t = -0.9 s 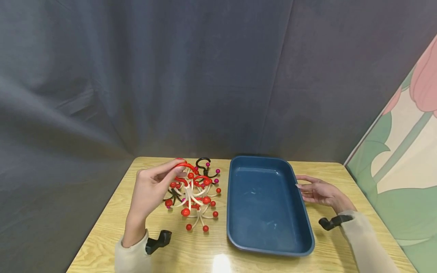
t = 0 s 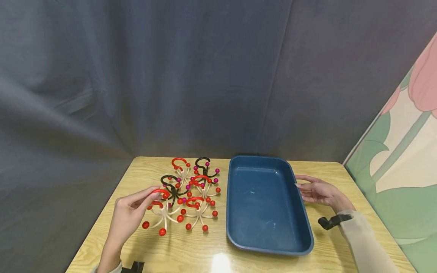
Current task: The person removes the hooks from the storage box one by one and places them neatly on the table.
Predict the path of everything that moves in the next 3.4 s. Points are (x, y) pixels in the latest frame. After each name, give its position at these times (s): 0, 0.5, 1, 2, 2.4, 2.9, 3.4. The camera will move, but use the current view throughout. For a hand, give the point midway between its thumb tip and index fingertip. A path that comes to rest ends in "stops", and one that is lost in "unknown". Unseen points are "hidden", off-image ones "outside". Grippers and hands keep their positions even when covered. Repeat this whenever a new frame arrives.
left hand: (163, 191) (163, 195) (167, 199) (170, 203) stops

